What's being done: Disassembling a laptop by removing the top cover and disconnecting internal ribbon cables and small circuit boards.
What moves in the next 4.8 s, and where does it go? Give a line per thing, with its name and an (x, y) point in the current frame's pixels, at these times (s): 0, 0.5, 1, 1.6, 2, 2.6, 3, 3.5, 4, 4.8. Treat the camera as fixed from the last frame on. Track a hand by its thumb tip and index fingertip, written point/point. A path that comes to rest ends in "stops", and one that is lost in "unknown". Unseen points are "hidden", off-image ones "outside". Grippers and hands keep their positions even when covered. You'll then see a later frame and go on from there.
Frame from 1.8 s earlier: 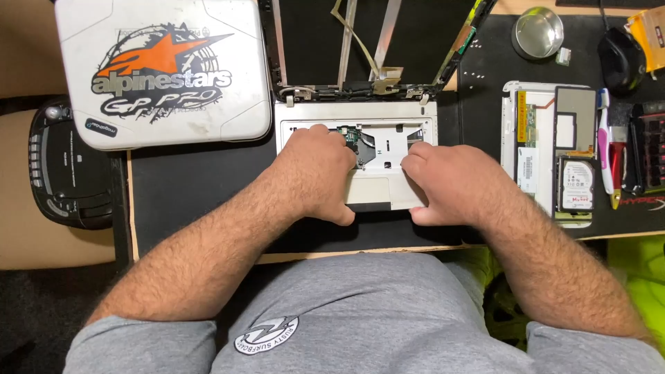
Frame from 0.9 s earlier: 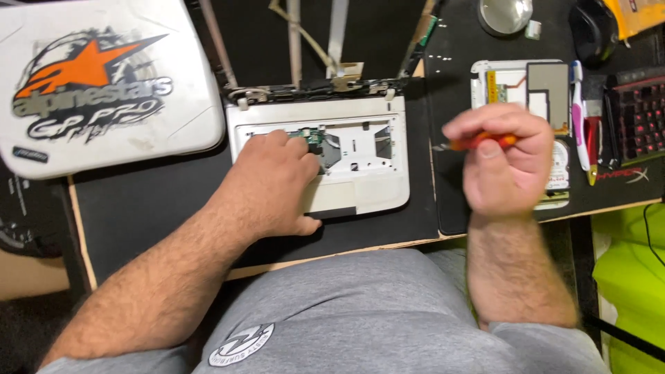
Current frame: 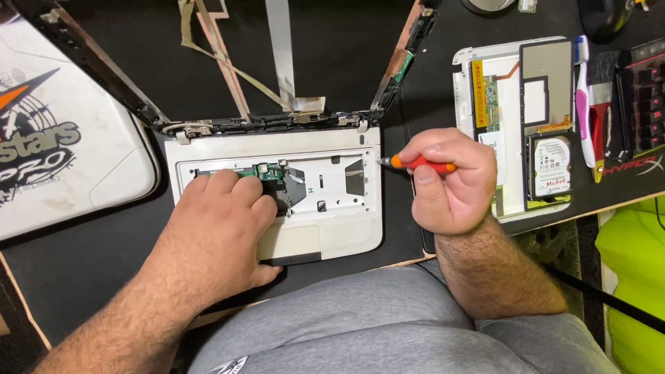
red and orange screwdriver: (418, 163) (401, 211) (378, 225) (377, 228) (378, 237) (380, 230) (377, 226) (384, 218) (378, 223) (376, 227)
right hand: (422, 164)/(428, 153) (393, 212)/(390, 206) (372, 240)/(360, 242) (376, 240)/(379, 235) (375, 288)/(372, 251) (375, 251)/(387, 245) (382, 237)/(384, 227) (395, 213)/(387, 209) (398, 215)/(386, 223) (382, 231)/(374, 225)

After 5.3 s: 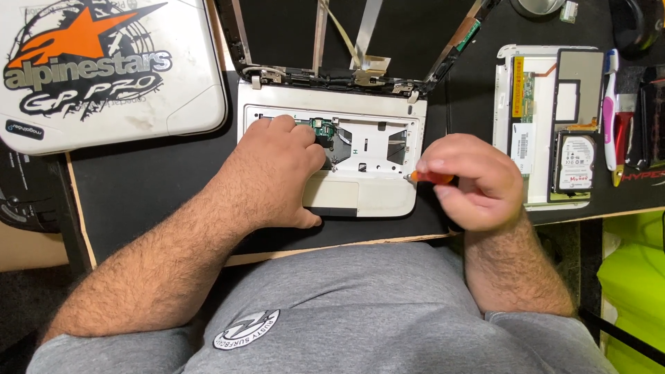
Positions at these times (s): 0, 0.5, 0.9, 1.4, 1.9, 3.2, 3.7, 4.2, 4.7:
white laptop top cover: (329, 152) (330, 152) (329, 151) (330, 152) (328, 154) (325, 159) (332, 165) (338, 161) (383, 121)
red and orange screwdriver: (430, 178) (424, 179) (445, 172) (457, 146) hidden hidden hidden hidden hidden
left hand: (319, 220)/(313, 163) (319, 220)/(311, 163) (319, 226)/(309, 167) (319, 227)/(309, 169) (312, 219)/(306, 167) (302, 228)/(307, 176) (309, 236)/(309, 180) (311, 232)/(305, 184) (286, 230)/(204, 215)
right hand: (431, 182)/(428, 168) (436, 187)/(420, 178) (450, 175)/(454, 169) (459, 170)/(458, 165) (374, 218)/(376, 176) (384, 221)/(385, 188) (376, 233)/(377, 184) (450, 203)/(488, 130) (457, 175)/(457, 141)

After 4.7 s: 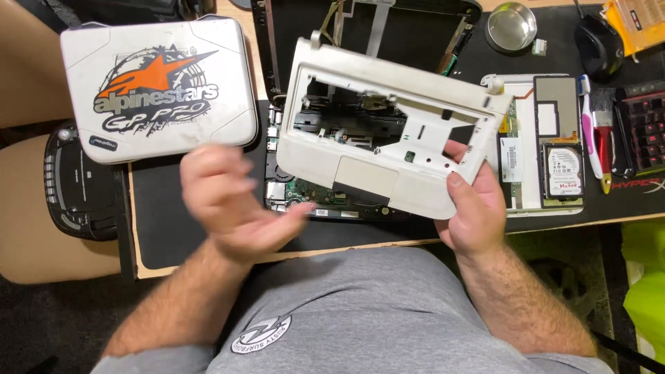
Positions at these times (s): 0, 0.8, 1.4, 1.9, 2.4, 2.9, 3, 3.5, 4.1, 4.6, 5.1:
white laptop top cover: (387, 133) (374, 124) (369, 127) (366, 124) (363, 123) (360, 120) (357, 116) (359, 167) (382, 193) (408, 224) (390, 208)
left hand: (309, 200)/(252, 183) (356, 172)/(357, 160) (348, 174)/(344, 178) (349, 169)/(350, 157) (343, 176)/(351, 149) (340, 176)/(344, 153) (339, 171)/(342, 146) (342, 195)/(339, 168) (350, 211)/(353, 172) (355, 227)/(351, 200) (346, 222)/(351, 178)
right hand: (451, 174)/(449, 147) (434, 188)/(441, 156) (432, 186)/(441, 155) (424, 189)/(438, 158) (419, 189)/(432, 157) (418, 180)/(446, 139) (416, 177)/(452, 134) (372, 180)/(387, 165) (380, 187)/(389, 180) (385, 191)/(391, 191) (368, 196)/(376, 180)

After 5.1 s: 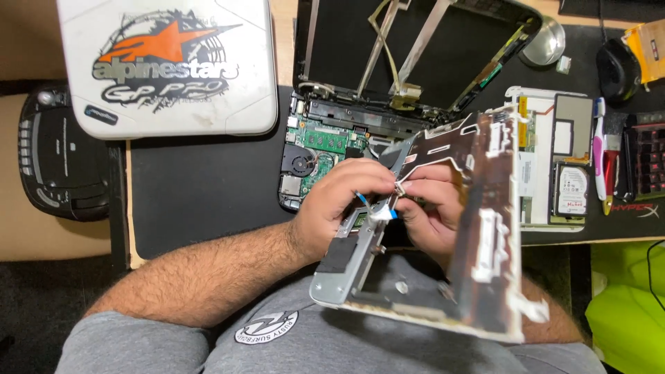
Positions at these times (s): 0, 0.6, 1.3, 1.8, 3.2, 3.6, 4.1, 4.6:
white laptop top cover: (428, 218) (361, 128) (358, 107) (345, 95) (369, 112) stops
red and orange screwdriver: hidden hidden (487, 196) (487, 196) (400, 147) (396, 143) (387, 148) (392, 151)
left hand: (388, 231)/(392, 183) (357, 166)/(351, 147) (355, 160)/(346, 138) (343, 152)/(341, 128) (356, 165)/(354, 157) (363, 163)/(362, 158) (367, 159)/(367, 153) (367, 158)/(361, 158)
right hand: (400, 202)/(408, 185) (361, 154)/(362, 142) (366, 142)/(364, 135) (451, 152)/(448, 150) (396, 178)/(416, 156) (397, 175)/(416, 153) (384, 191)/(400, 164) (402, 184)/(403, 177)

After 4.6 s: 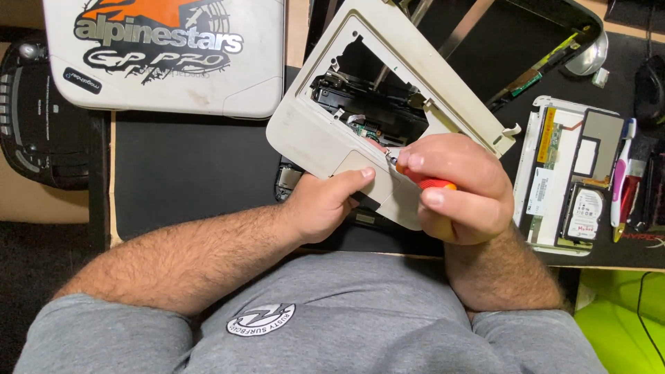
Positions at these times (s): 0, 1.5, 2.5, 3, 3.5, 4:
left hand: (380, 163)/(372, 159) (371, 174)/(382, 154) (372, 171)/(383, 156) (374, 177)/(388, 150) stops
right hand: (420, 205)/(423, 198) (404, 205)/(431, 194) (423, 196)/(454, 194) (464, 223)/(443, 191) (418, 202)/(460, 200) (462, 186)/(447, 179)

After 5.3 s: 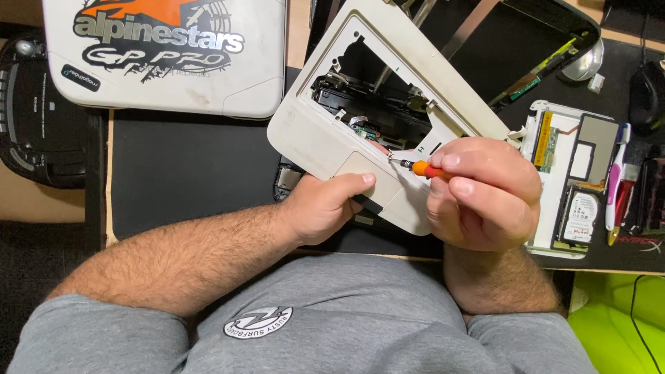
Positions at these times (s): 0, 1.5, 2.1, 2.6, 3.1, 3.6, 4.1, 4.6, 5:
white laptop top cover: (384, 114) (389, 107) (397, 113) (396, 113) (379, 102) (381, 100) (382, 101) (395, 106) (390, 94)
red and orange screwdriver: (428, 170) (527, 172) (528, 184) (529, 194) stops
left hand: (371, 178)/(383, 156) (360, 152)/(385, 151) (355, 147)/(370, 141) (374, 158)/(381, 146) (346, 159)/(361, 125) (349, 162)/(367, 124) (353, 154)/(366, 135) (358, 157)/(374, 144) (372, 196)/(384, 154)
right hand: (441, 182)/(458, 184) (502, 180)/(508, 170) (498, 149)/(498, 142) (515, 130)/(513, 129) (520, 127)/(518, 117) (518, 103)/(514, 100) (514, 107)/(511, 105) (510, 189)/(475, 152) (453, 194)/(451, 161)

